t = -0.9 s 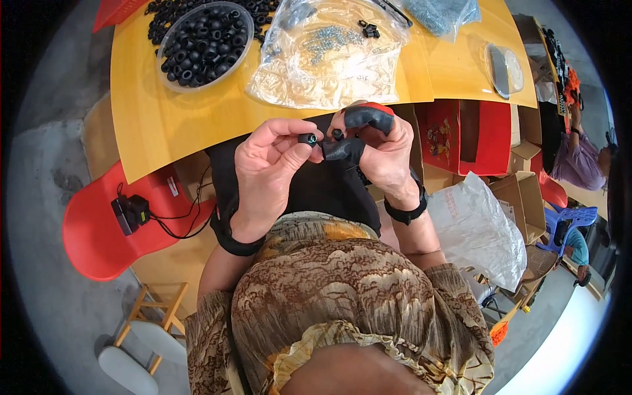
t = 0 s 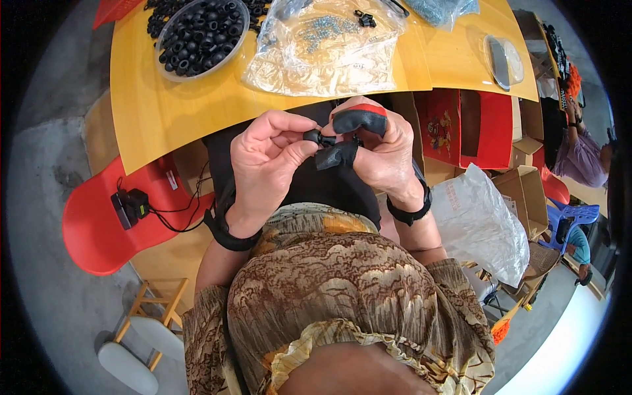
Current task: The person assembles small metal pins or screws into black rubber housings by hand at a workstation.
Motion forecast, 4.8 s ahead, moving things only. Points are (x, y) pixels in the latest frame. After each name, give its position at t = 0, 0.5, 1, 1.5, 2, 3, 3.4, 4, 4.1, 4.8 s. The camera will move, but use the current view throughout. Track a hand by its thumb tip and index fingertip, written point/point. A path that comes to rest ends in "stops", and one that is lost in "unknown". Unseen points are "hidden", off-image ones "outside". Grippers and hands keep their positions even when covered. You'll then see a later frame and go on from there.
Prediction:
black rounded rubber housing: (312, 136) (316, 148) (319, 152) (320, 155) (319, 150) (320, 150) (323, 152) (317, 149) (320, 152) (328, 177)
small black plastic insert: (328, 140) (330, 149) (333, 155) (333, 155) (333, 152) (332, 151) (334, 155) (327, 152) (329, 154) (336, 180)
left hand: (312, 142)/(307, 124) (316, 152)/(316, 139) (319, 153)/(319, 144) (320, 160)/(320, 151) (322, 157)/(318, 144) (321, 151)/(321, 142) (322, 153)/(323, 146) (320, 148)/(323, 145) (319, 149)/(325, 148) (336, 176)/(329, 167)
right hand: (323, 149)/(331, 128) (332, 154)/(335, 136) (338, 156)/(340, 141) (343, 156)/(341, 143) (345, 157)/(337, 148) (357, 148)/(344, 142) (360, 149)/(343, 145) (342, 150)/(335, 145) (343, 153)/(337, 148) (337, 180)/(328, 167)

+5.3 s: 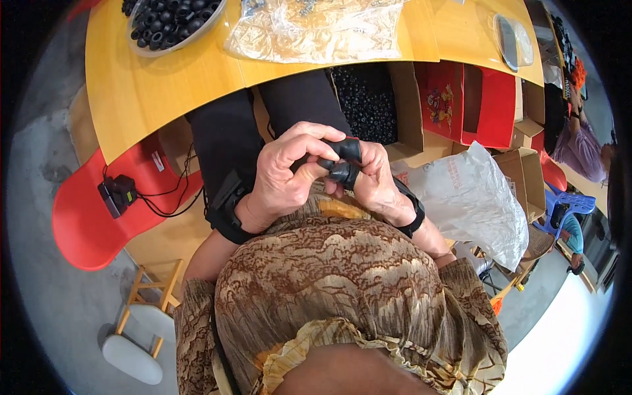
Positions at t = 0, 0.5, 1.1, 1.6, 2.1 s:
left hand: (326, 163)/(332, 158) (326, 118)/(331, 120) (315, 108)/(320, 99) (191, 26)/(191, 13) (205, 6)/outside
right hand: (345, 170)/(319, 168) (322, 142)/(317, 139) (351, 125)/(335, 110) (411, 88)/(414, 63) (398, 18)/(395, 8)

